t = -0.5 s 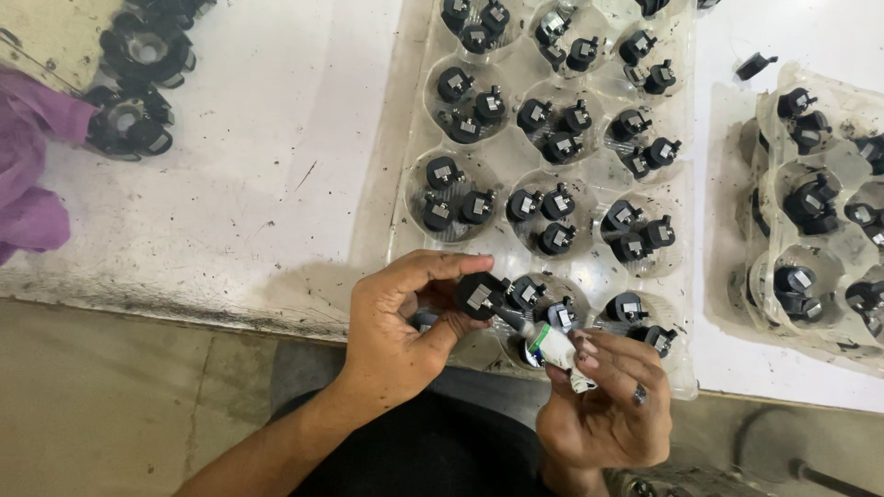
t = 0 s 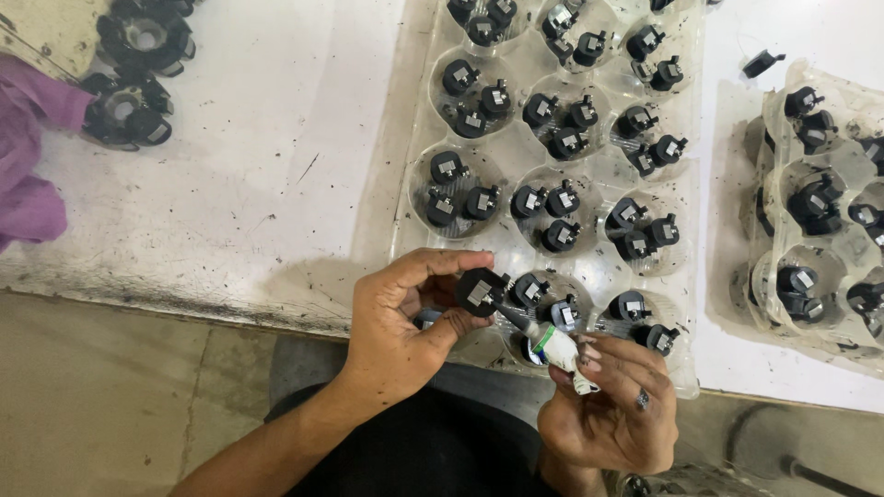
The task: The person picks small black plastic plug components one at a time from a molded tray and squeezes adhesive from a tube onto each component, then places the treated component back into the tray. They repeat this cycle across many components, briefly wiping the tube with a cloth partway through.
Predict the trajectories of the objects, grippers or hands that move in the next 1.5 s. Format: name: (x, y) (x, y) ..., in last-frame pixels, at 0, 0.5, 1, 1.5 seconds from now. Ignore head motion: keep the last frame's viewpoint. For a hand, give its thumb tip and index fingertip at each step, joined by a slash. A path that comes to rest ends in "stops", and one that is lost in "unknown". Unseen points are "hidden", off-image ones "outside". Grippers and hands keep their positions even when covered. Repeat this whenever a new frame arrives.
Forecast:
small black plastic plug component: (479, 291) (481, 293) (492, 311) (488, 310)
left hand: (479, 312)/(484, 262) (490, 320)/(488, 264) (482, 332)/(495, 286) (469, 324)/(491, 286)

